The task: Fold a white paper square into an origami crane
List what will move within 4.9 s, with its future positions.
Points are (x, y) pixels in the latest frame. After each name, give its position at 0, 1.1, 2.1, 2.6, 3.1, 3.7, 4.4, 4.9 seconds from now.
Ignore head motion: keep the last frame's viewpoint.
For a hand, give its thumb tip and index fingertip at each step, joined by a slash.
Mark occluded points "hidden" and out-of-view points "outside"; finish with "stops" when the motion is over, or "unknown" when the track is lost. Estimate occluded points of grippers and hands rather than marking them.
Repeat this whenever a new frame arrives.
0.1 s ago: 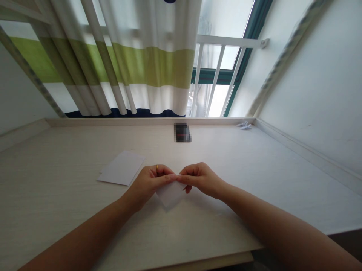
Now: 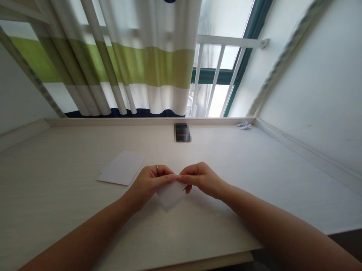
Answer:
folded white origami paper: (170, 191) (168, 183) (165, 178) (167, 184) (168, 196) (183, 175) (177, 187) (176, 178)
left hand: (177, 175)/(175, 179) (173, 171)/(172, 174) (168, 168)/(166, 171) (173, 171)/(171, 174) (179, 179)/(178, 181) (162, 160)/(160, 163) (176, 174)/(173, 169) (171, 165)/(173, 164)
right hand: (175, 178)/(179, 185) (181, 171)/(180, 179) (190, 169)/(192, 172) (181, 172)/(182, 178) (181, 179)/(182, 187) (196, 162)/(197, 167) (183, 162)/(185, 165) (178, 183)/(167, 168)

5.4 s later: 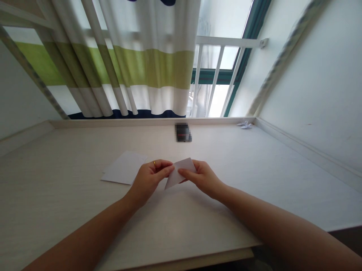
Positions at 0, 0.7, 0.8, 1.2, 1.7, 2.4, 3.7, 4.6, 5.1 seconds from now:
folded white origami paper: (179, 172) (175, 180) (174, 180) (176, 180) (176, 181) (175, 181) (177, 183) stops
left hand: (175, 166)/(175, 166) (175, 167)/(177, 169) (174, 167)/(176, 170) (173, 166)/(175, 171) (172, 166)/(173, 171) (174, 167)/(173, 168) (172, 161)/(177, 170) stops
right hand: (178, 170)/(178, 172) (182, 172)/(171, 169) (182, 173)/(172, 168) (186, 173)/(174, 172) (187, 175)/(174, 174) (184, 175)/(174, 171) (177, 171)/(177, 176) stops

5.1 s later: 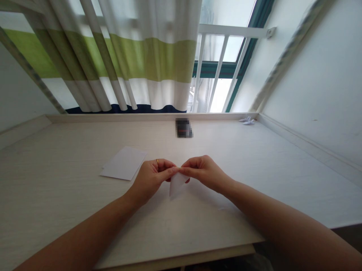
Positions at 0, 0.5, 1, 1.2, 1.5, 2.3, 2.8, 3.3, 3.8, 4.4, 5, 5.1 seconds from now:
folded white origami paper: (177, 181) (175, 174) (175, 173) (176, 176) (177, 178) (178, 188) (166, 168) (173, 176) (178, 172) (186, 175) (192, 169) (188, 174)
left hand: (180, 167)/(178, 169) (175, 162)/(173, 164) (174, 163)/(173, 164) (176, 166)/(175, 168) (178, 166)/(176, 168) (182, 171)/(180, 176) (165, 156)/(163, 159) (176, 163)/(175, 166) (179, 167)/(178, 166) (183, 173)/(180, 174) (174, 161)/(172, 160) (180, 171)/(178, 161)
right hand: (178, 169)/(179, 175) (186, 162)/(186, 167) (186, 157)/(186, 168) (184, 167)/(185, 175) (186, 167)/(188, 175) (179, 173)/(185, 179) (189, 164)/(195, 170) (179, 166)/(184, 171) (181, 165)/(185, 173) (184, 162)/(186, 169) (189, 155)/(193, 161) (185, 161)/(187, 167)

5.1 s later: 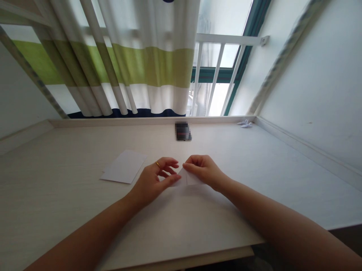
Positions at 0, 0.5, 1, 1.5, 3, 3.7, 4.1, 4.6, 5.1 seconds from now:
folded white origami paper: (187, 177) (181, 178) (176, 174) (176, 175) (178, 167) (178, 170) (177, 168) (178, 167) (184, 171)
left hand: (179, 174)/(176, 164) (182, 177)/(174, 165) (178, 172)/(171, 164) (179, 172)/(170, 163) (177, 165)/(176, 162) (178, 168)/(175, 162) (177, 166)/(177, 162) (176, 165)/(176, 159) (183, 176)/(182, 162)
right hand: (183, 164)/(186, 170) (178, 167)/(180, 176) (178, 168)/(180, 178) (178, 170)/(180, 178) (176, 172)/(176, 167) (176, 174)/(176, 170) (177, 173)/(176, 168) (180, 168)/(177, 166) (184, 172)/(179, 167)

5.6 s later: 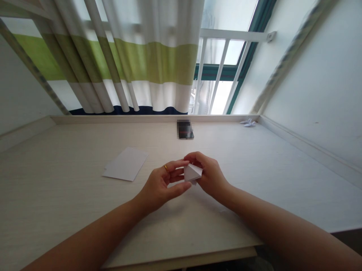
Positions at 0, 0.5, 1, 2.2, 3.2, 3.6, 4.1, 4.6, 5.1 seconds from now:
folded white origami paper: (192, 173) (189, 178) (185, 178) (182, 176) stops
left hand: (189, 182)/(188, 161) (184, 167)/(185, 169) (183, 169)/(182, 166) (180, 166)/(181, 167) (184, 172)/(183, 166) (183, 172)/(181, 163) (180, 170)/(174, 163) (182, 170)/(167, 167) (181, 171)/(165, 170)
right hand: (190, 170)/(185, 162) (190, 171)/(180, 169) (190, 175)/(178, 166) (182, 166)/(184, 170) (183, 165)/(185, 169) (182, 166)/(185, 169) (184, 166)/(184, 168) (185, 167)/(185, 169) (189, 163)/(189, 170)

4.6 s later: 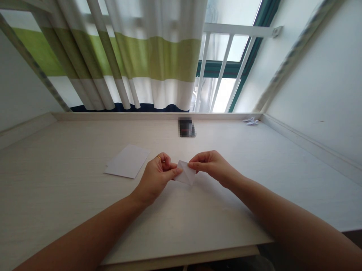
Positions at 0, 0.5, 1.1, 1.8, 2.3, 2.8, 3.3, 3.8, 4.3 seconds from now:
folded white origami paper: (186, 172) (186, 173) (187, 175) (183, 172) (192, 180) (202, 162) (191, 184) (189, 184) (176, 165)
left hand: (185, 168)/(169, 165) (184, 168)/(168, 167) (185, 169)/(168, 168) (181, 168)/(165, 166) (189, 175)/(174, 170) (185, 170)/(173, 166) (190, 175)/(185, 174) (189, 166)/(185, 173) (175, 154)/(171, 159)
right hand: (188, 165)/(188, 167) (192, 161)/(192, 167) (193, 166)/(192, 170) (195, 156)/(196, 162) (186, 166)/(188, 171) (198, 151)/(200, 155) (185, 169)/(187, 174) (186, 169)/(187, 177) (196, 156)/(196, 161)

